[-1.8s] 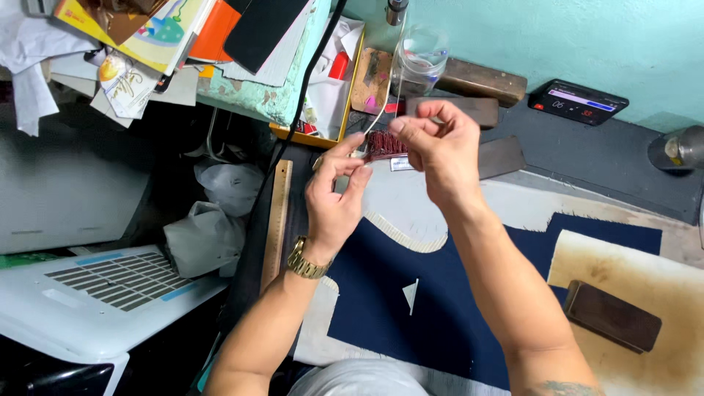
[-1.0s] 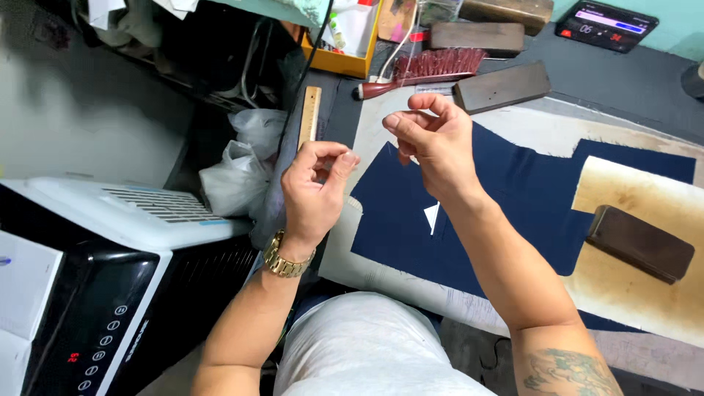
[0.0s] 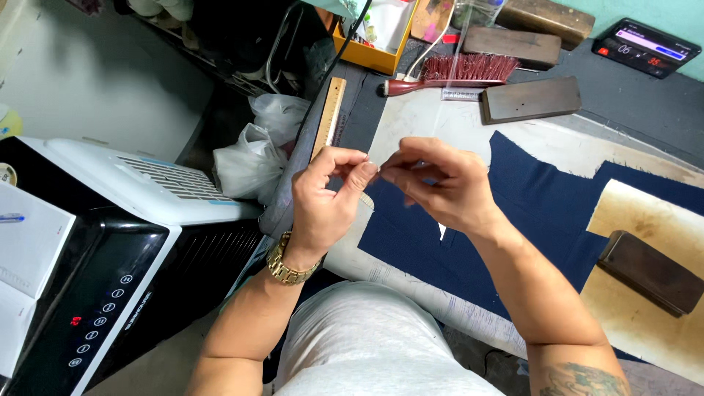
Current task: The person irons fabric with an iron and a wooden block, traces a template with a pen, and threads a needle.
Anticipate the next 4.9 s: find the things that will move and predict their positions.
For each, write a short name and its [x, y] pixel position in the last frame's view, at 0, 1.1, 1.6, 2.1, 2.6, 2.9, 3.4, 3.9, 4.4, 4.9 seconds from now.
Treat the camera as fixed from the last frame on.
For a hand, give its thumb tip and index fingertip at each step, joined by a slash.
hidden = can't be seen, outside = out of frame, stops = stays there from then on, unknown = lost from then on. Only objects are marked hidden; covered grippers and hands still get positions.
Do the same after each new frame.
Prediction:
white sewing thread: [445, 105] [439, 130] [439, 129] [436, 128] [401, 149] [419, 132] [425, 169] [412, 167] [449, 188] [327, 233]
thin sewing needle: [376, 168] [405, 198] [405, 198] hidden hidden hidden hidden hidden hidden hidden
left hand: [371, 163]/[366, 161] [408, 204]/[403, 196] [409, 207]/[404, 199] [411, 206]/[407, 207] [330, 132]/[327, 137] [301, 104]/[296, 113] [349, 62]/[345, 70] [360, 103]/[361, 114] [357, 179]/[352, 171] [196, 225]/[221, 253]
right hand: [389, 176]/[393, 150] [411, 192]/[430, 157] [415, 197]/[433, 163] [409, 202]/[423, 176] [480, 164]/[495, 164] [551, 158]/[566, 162] [344, 270]/[340, 266] outside outside unknown

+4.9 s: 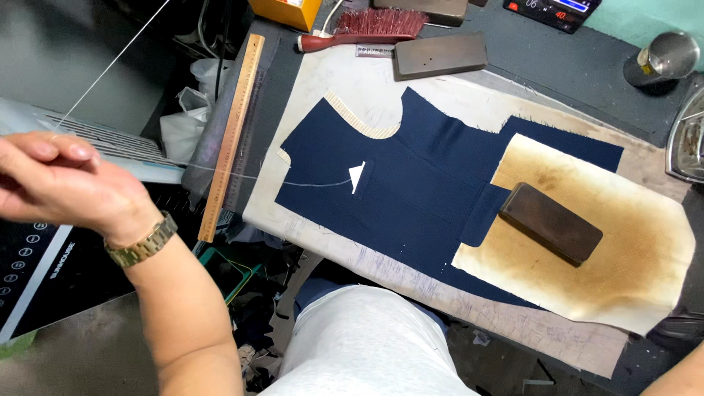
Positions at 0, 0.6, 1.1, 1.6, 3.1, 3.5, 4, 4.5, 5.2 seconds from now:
large black tailor's scissors: [630, 178] [528, 51] outside [520, 57] [396, 38] stops
white sewing thread: [181, 165] [21, 168] [74, 154] [188, 166] [290, 160] [289, 147] [277, 148] [307, 151] [293, 188]
left hand: [3, 137]/[44, 169] outside outside [96, 137]/[94, 136] [305, 144]/[300, 156] [285, 118]/[287, 129] [269, 107]/[273, 117] [287, 140]/[284, 152] [283, 167]/[278, 173]

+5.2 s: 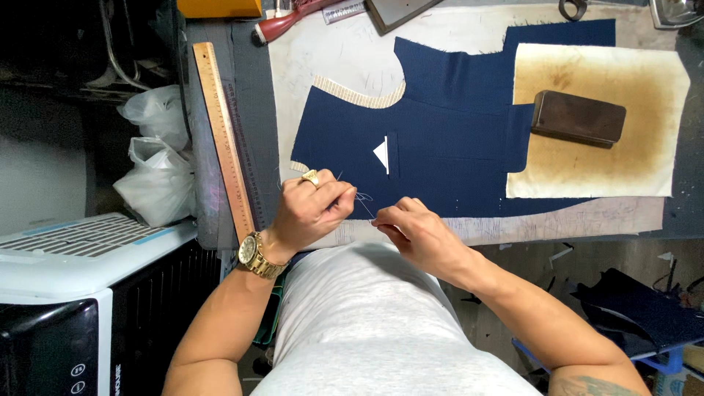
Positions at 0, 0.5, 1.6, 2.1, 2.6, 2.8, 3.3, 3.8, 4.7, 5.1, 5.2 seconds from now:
dark brown pressing block: [579, 119] [579, 119] [579, 119] [579, 119] [579, 119] [579, 119] [579, 119] [595, 110] outside stops
white sewing thread: [363, 202] [363, 202] [340, 196] [221, 181] hidden hidden hidden hidden hidden hidden hidden
left hand: [355, 186]/[350, 194] [351, 200]/[340, 214] [347, 211]/[347, 225] outside outside [128, 112]/[129, 114] [249, 119]/[249, 120] [329, 135]/[318, 110] [577, 199]/[578, 190] [585, 209]/[575, 210] [585, 207]/[575, 209]
right hand: [384, 228]/[376, 221] [387, 251]/[406, 263] [353, 225]/[356, 196] [442, 177]/[449, 169] [421, 183]/[426, 170] [423, 185]/[427, 173] [471, 190]/[476, 183] [562, 140]/[581, 105] [662, 109]/[668, 99] [568, 126]/[576, 115] [554, 114]/[562, 106]

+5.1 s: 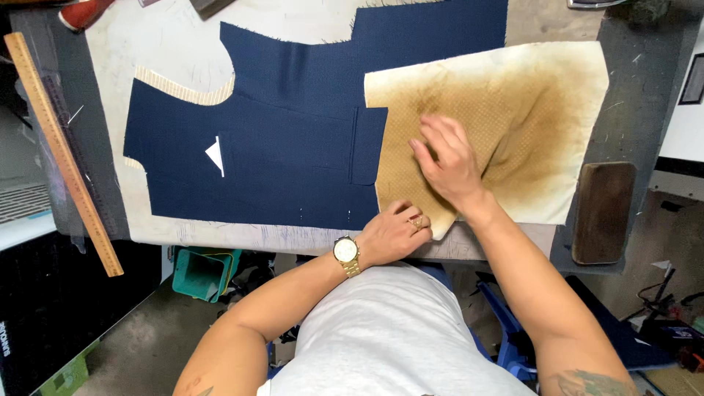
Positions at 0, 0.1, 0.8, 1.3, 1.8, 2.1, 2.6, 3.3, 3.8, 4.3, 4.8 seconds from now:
dark brown pressing block: [604, 212] [604, 212] [604, 212] [607, 206] [448, 183] [380, 121] [369, 120] [285, 124] [375, 133] [372, 139] [401, 133]
scorched cream pressing cloth: [484, 141] [485, 139] [495, 111] [463, 125] [423, 122] [423, 122] [423, 122] [423, 122] [423, 122] [423, 122] [422, 130]
steam iron with black handle: [600, 3] [600, 3] [600, 3] [600, 3] [600, 3] [600, 3] outside [384, 147] [512, 121] outside [611, 5]
left hand: [432, 233]/[424, 232] [429, 230]/[421, 231] [386, 140]/[387, 135] [363, 122]/[349, 110] [411, 203]/[438, 156] [380, 171]/[367, 126] [367, 154]/[355, 123] [298, 158]/[281, 125] [390, 160]/[370, 132] [388, 165]/[365, 142] [420, 161]/[396, 135]
right hand: [410, 138]/[419, 125] [400, 122]/[413, 112] [467, 109]/[483, 78] [575, 200]/[618, 194] [432, 206]/[443, 180] outside outside [367, 121]/[394, 135] [528, 71]/[537, 92] outside [428, 38]/[436, 22]

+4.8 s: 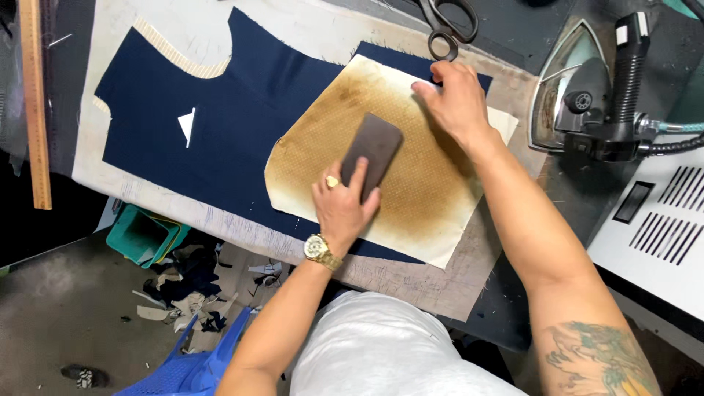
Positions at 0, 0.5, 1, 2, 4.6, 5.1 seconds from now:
dark brown pressing block: [368, 158] [297, 191] [448, 252] hidden [209, 122] [39, 108]
scorched cream pressing cloth: [391, 163] [518, 260] [580, 263] [382, 240] [245, 142] [245, 142]
steam iron with black handle: [588, 97] [588, 97] [588, 97] [588, 97] hidden [509, 172]
left hand: [379, 189]/[364, 159] [307, 219]/[293, 199] [422, 268]/[434, 251] [323, 292]/[339, 250] [250, 158]/[231, 125] [167, 95]/[171, 83]
right hand: [418, 84]/[430, 73] [537, 288]/[560, 301] [615, 286]/[610, 279] [331, 285]/[315, 278] unknown

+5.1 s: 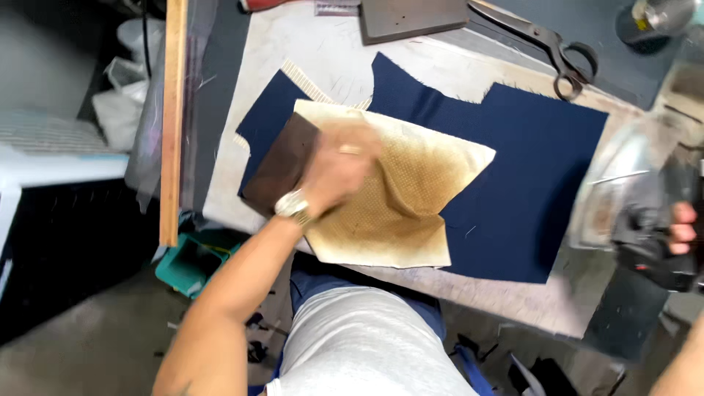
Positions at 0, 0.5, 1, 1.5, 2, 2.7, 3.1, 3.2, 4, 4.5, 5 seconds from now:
dark brown pressing block: [282, 165] [286, 153] [262, 149] [293, 186] [356, 165] [330, 131] [297, 104] [295, 103] [290, 178] [269, 150] [272, 146]
steam iron with black handle: [632, 204] [359, 206] [316, 158] [358, 185] [477, 266] [342, 212] [286, 182] [267, 173] [272, 242] [325, 209] [367, 225]
left hand: [342, 143]/[348, 132] [294, 173]/[295, 144] [267, 177]/[260, 148] [300, 209]/[289, 182] [346, 192]/[360, 167] [308, 149]/[334, 130] [276, 124]/[295, 102] [276, 125]/[295, 102] [265, 186]/[291, 176] [249, 165]/[270, 143] [251, 163]/[268, 140]
right hand: [684, 189]/[670, 217] [369, 203]/[389, 216] [320, 166]/[349, 172] [358, 172]/[385, 186] [479, 261]/[485, 270] [325, 236]/[357, 235] [274, 204]/[306, 208] [256, 194]/[288, 197] [267, 258]/[297, 257] [309, 230]/[339, 232] [340, 247]/[372, 246]

